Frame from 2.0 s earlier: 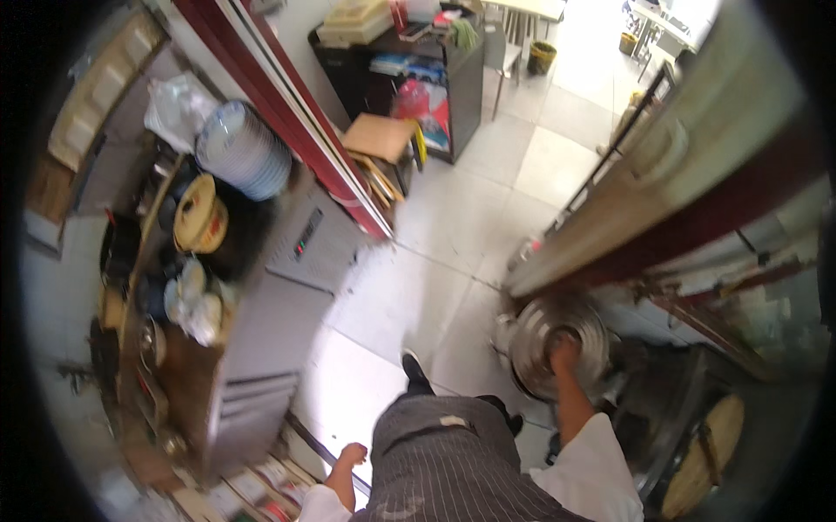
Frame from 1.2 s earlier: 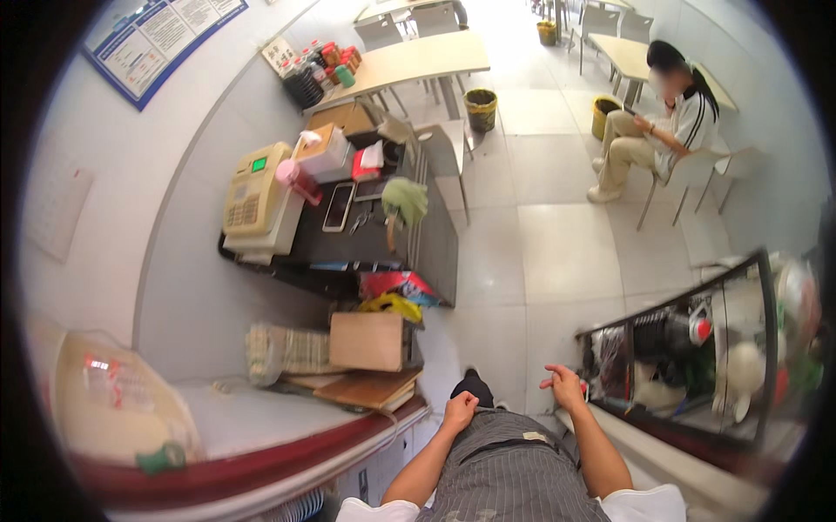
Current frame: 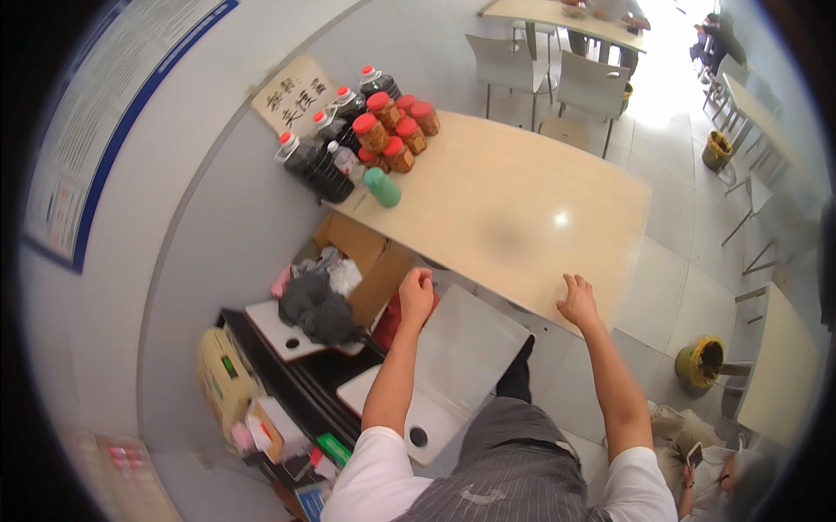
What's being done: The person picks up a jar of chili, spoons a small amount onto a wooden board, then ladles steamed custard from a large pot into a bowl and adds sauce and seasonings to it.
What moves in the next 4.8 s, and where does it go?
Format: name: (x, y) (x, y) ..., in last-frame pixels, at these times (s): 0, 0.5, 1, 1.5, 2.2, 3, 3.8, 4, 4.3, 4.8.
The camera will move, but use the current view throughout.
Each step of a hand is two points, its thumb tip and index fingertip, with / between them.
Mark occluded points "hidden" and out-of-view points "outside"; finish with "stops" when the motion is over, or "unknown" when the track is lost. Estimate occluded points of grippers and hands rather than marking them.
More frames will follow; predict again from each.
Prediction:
full chili jar with red cap: (371, 132) (371, 141) (374, 151) (399, 156) (437, 166) stops
full glass jar of chili: (384, 110) (384, 110) (384, 110) (384, 110) (389, 106) (383, 99) (383, 99) (383, 99) (387, 115) (433, 119)
red jar lid: (378, 102) (378, 102) (378, 102) (378, 102) (384, 100) (374, 106) (374, 106) (374, 106) (378, 113) (431, 121)
left hand: (428, 282)/(428, 278) (366, 123)/(359, 111) (378, 133)/(358, 126) (457, 162)/(443, 151) (394, 109)/(380, 97) (408, 107)/(401, 89) (424, 119)/(425, 116) (410, 102)/(411, 94) (384, 122)/(377, 110) (439, 128)/(429, 112)
right hand: (563, 309)/(568, 283) (549, 281)/(552, 231) (551, 284)/(556, 232) (554, 280)/(558, 228) (551, 284)/(560, 233) (549, 284)/(556, 238) (549, 289)/(557, 237) (549, 287)/(557, 234) stops

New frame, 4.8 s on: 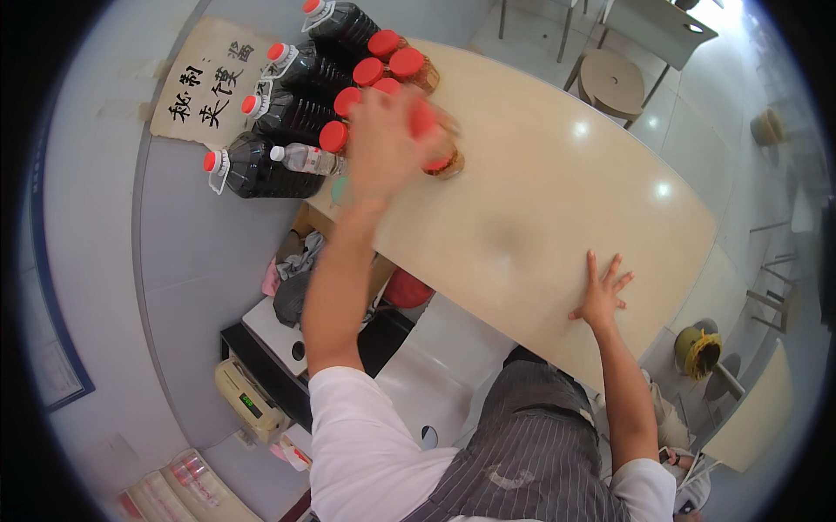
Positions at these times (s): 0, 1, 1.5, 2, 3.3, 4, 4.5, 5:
full chili jar with red cap: (444, 161) (427, 139) (352, 96) (357, 98) (364, 128) hidden hidden hidden
full glass jar of chili: (425, 123) (512, 216) (512, 216) (512, 216) (530, 234) outside outside outside
red jar lid: (421, 120) (512, 215) (512, 215) (512, 215) (525, 229) outside outside outside
left hand: (435, 133)/(416, 98) (420, 153)/(411, 115) (336, 102)/(349, 80) (349, 104)/(347, 69) (528, 261)/(553, 229) outside outside outside
right hand: (575, 320)/(593, 254) (572, 320)/(590, 255) (572, 321)/(592, 254) (572, 320)/(593, 254) (566, 339)/(593, 306) outside outside outside

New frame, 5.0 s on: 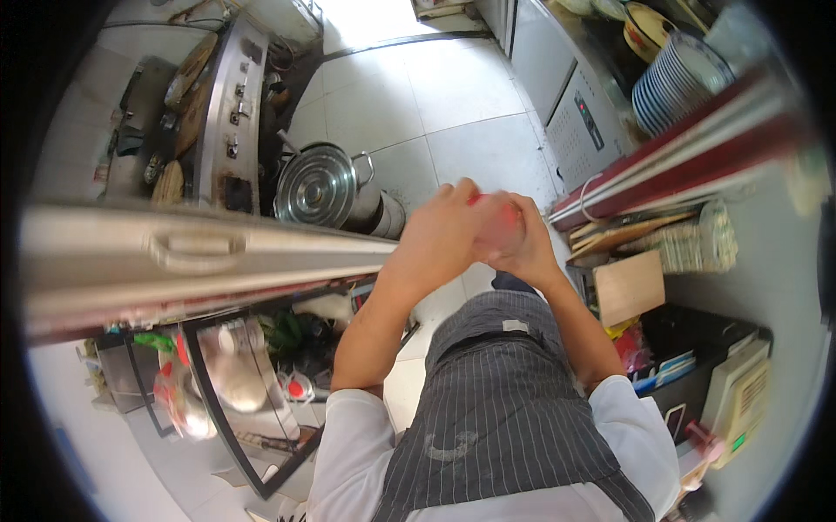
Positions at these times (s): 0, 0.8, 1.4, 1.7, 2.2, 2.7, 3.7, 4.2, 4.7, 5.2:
full glass jar of chili: (499, 224) outside outside (230, 16) (199, 48) (190, 52) outside outside outside outside
red jar lid: (491, 219) outside hidden hidden hidden (196, 108) (202, 128) (201, 114) stops
clear plastic inner jar cap: hidden outside hidden hidden hidden (191, 109) hidden hidden hidden hidden
left hand: (494, 255)/(502, 197) outside (260, 0)/(259, 0) (230, 18)/(230, 19) (196, 47)/(196, 49) (192, 115)/(194, 115) (207, 128)/(198, 134) (259, 22)/(259, 18) outside outside
right hand: (485, 257)/(506, 197) (344, 2)/outside (269, 8)/(260, 3) (238, 27)/(229, 25) (209, 53)/(197, 59) (199, 52)/(190, 58) outside outside outside outside

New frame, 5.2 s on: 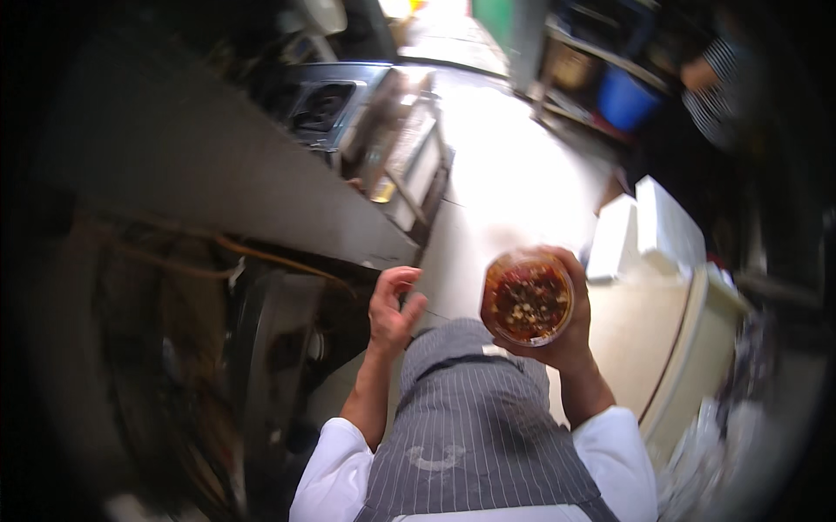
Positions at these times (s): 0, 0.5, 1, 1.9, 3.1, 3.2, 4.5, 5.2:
full glass jar of chili: (528, 298) (248, 400) (207, 428) (183, 420) stops
nearly empty glass chili jar: (185, 396) (185, 396) (185, 396) (185, 396) (149, 415) (149, 416) (166, 416) (176, 400)
metal spoon: hidden hidden (182, 396) (182, 396) (153, 410) (153, 410) (180, 417) (182, 413)
left hand: (427, 299)/(414, 273) (301, 402)/(251, 367) (277, 467)/(267, 468) (266, 469)/(262, 467) (153, 433)/(144, 427) (153, 433)/(143, 427) (165, 429)/(168, 425) (168, 430)/(171, 425)
right hand: (496, 346)/(547, 252) (325, 390)/(299, 330) (234, 424)/(218, 404) (207, 397)/(194, 377) (157, 419)/(140, 410) (157, 420)/(140, 410) (175, 417)/(156, 410) (184, 406)/(169, 389)

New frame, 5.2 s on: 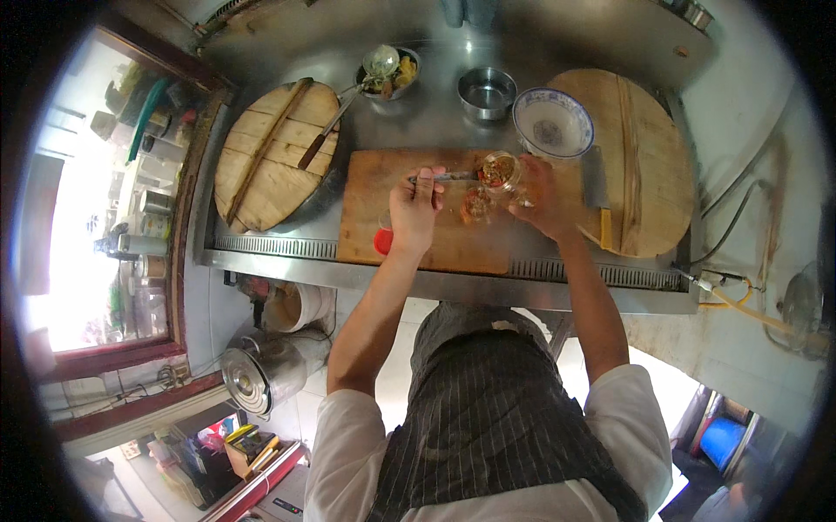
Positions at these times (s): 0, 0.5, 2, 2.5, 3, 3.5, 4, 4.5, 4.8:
nearly empty glass chili jar: (503, 176) (534, 198) (510, 218) (494, 204) (516, 194) (545, 205) (538, 207) (530, 222) (549, 233)
metal spoon: (457, 176) (459, 218) hidden (457, 201) (463, 193) (465, 214) (458, 234) (528, 221) (549, 240)
left hand: (425, 169)/(440, 172) (455, 228)/(460, 215) (493, 249)/(501, 238) (449, 188)/(465, 196) (416, 189)/(434, 191) (456, 246)/(467, 227) (451, 266)/(459, 253) (498, 255)/(513, 244) (509, 277)/(527, 266)
right hand: (509, 206)/(524, 157) (531, 221)/(553, 184) (531, 249)/(496, 192) (512, 235)/(493, 179) (521, 230)/(529, 173) (539, 229)/(562, 191) (535, 229)/(553, 184) (544, 246)/(524, 192) (582, 219)/(541, 200)

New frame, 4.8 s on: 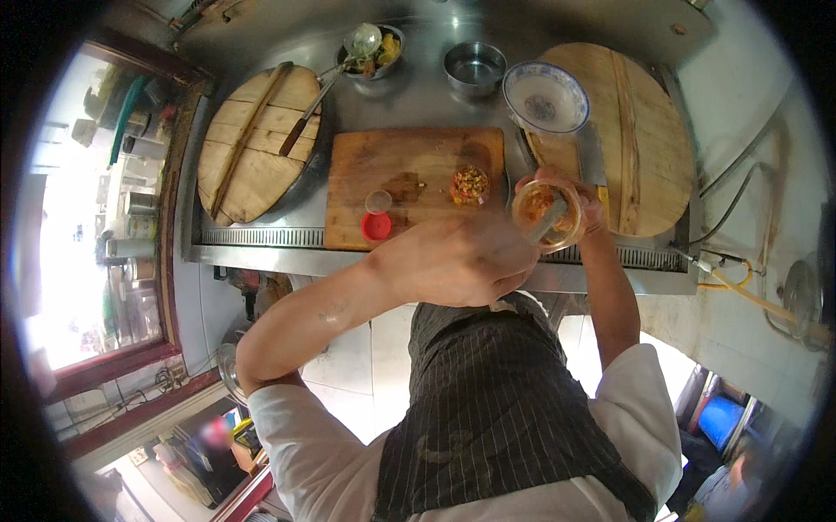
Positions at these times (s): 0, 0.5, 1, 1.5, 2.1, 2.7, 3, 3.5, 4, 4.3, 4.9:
nearly empty glass chili jar: (547, 214) (544, 237) (515, 209) (536, 187) (572, 197) (509, 160) (535, 146) (540, 165) (523, 136) (483, 118) (469, 95)
metal spoon: (547, 221) (532, 237) (501, 207) (472, 180) (458, 200) (433, 137) (432, 160) (453, 195) (464, 188) (468, 196) (471, 210)
left hand: (506, 264)/(526, 252) (496, 287)/(496, 279) (510, 230)/(513, 221) (421, 171)/(436, 176) (449, 238)/(458, 219) (383, 164)/(393, 158) (397, 187)/(397, 180) (455, 228)/(461, 210) (474, 221)/(470, 208) (473, 219)/(468, 199) (395, 218)/(365, 198)
right hand: (581, 199)/(537, 178) (555, 179)/(523, 201) (542, 200)/(516, 175) (567, 170)/(541, 173) (601, 199)/(570, 189) (526, 188)/(522, 134) (537, 175)/(542, 124) (537, 195)/(549, 150) (522, 164)/(530, 115) (486, 143)/(495, 98) (466, 122)/(480, 85)

